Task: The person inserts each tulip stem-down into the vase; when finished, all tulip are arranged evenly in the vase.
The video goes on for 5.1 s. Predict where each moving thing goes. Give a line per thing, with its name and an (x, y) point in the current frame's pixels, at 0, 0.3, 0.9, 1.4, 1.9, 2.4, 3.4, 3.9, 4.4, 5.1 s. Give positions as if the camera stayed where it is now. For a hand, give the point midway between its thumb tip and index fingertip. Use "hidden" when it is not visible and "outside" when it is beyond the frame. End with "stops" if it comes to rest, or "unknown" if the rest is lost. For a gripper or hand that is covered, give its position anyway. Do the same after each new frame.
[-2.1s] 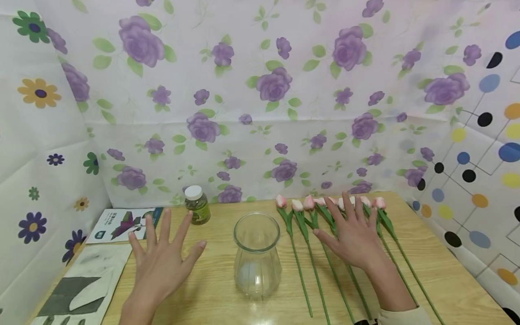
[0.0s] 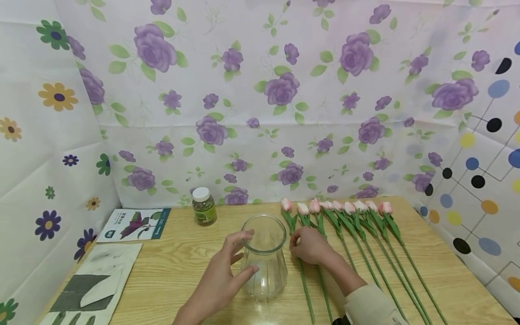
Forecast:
pink tulip with green stem: (297, 247) (294, 247) (293, 242) (297, 233) (305, 221) (310, 212) (309, 200) (309, 192) (305, 186) (298, 185)
right hand: (289, 248) (287, 247) (284, 240) (288, 229) (296, 218) (302, 206) (302, 193) (300, 187) (297, 181) (288, 187)

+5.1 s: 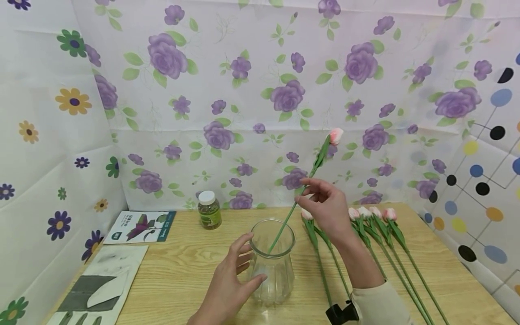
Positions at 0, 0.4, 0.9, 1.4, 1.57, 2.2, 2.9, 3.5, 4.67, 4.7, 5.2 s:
pink tulip with green stem: (304, 189) (297, 191) (286, 196) (277, 202) (275, 202) (269, 205) (266, 208) (261, 218) (258, 230) stops
right hand: (294, 190) (286, 194) (275, 201) (267, 209) (265, 210) (262, 215) (259, 220) (259, 226) (293, 207) (294, 208) (306, 218)

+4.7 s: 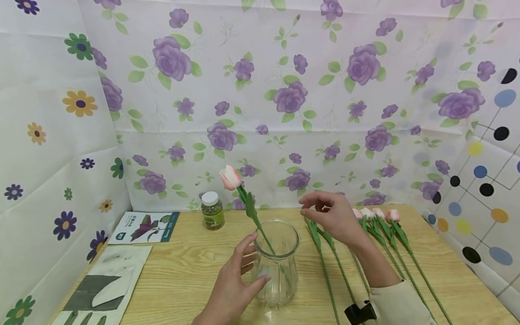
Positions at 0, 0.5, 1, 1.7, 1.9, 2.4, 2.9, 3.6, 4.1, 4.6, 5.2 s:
pink tulip with green stem: (323, 264) (323, 264) (323, 264) (323, 264) (323, 264) (323, 264) (323, 264) (323, 262) (318, 263) (316, 257) (315, 247)
right hand: (297, 208) (309, 218) (315, 228) (316, 240) (315, 244) (314, 252) (313, 258) (314, 265) (310, 262) (306, 252) (307, 243)

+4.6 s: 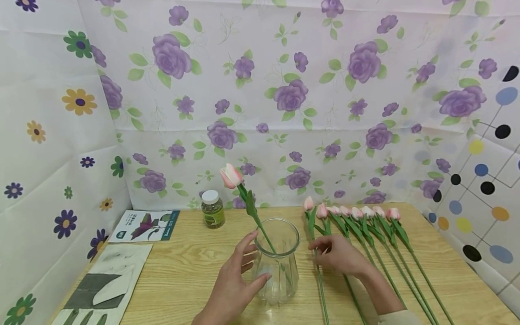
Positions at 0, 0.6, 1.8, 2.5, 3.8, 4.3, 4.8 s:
pink tulip with green stem: (316, 255) (316, 245) (318, 232) (317, 222) (315, 206) (317, 202) (317, 195)
right hand: (306, 250) (307, 241) (310, 227) (310, 215) (309, 197) (311, 193) (308, 191)

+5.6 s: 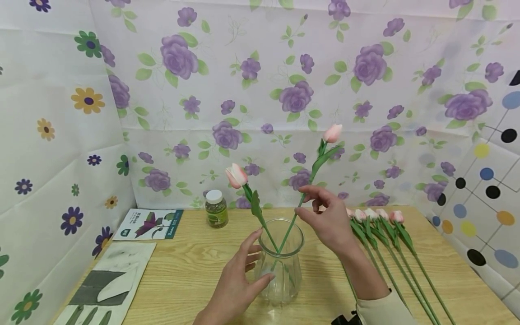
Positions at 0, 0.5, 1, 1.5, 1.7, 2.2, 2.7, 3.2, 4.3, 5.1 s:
pink tulip with green stem: (304, 196) (291, 202) (282, 208) (277, 211) (276, 213) (271, 223) (279, 222) stops
right hand: (292, 200) (281, 208) (274, 214) (271, 220) (271, 223) (271, 227) (281, 222) (300, 214) (327, 235) (330, 254)

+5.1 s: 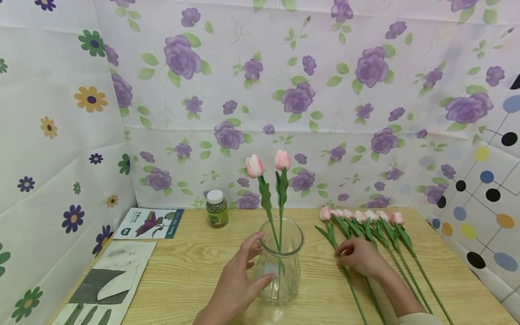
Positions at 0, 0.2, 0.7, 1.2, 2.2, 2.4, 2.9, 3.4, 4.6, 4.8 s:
pink tulip with green stem: (342, 260) (342, 260) (339, 260) (332, 261) (328, 252) (328, 247) (329, 242) (330, 236) (330, 216) (330, 211)
right hand: (330, 255) (330, 258) (329, 260) (321, 258) (318, 244) (319, 239) (320, 236) (322, 229) (324, 206) (324, 202)

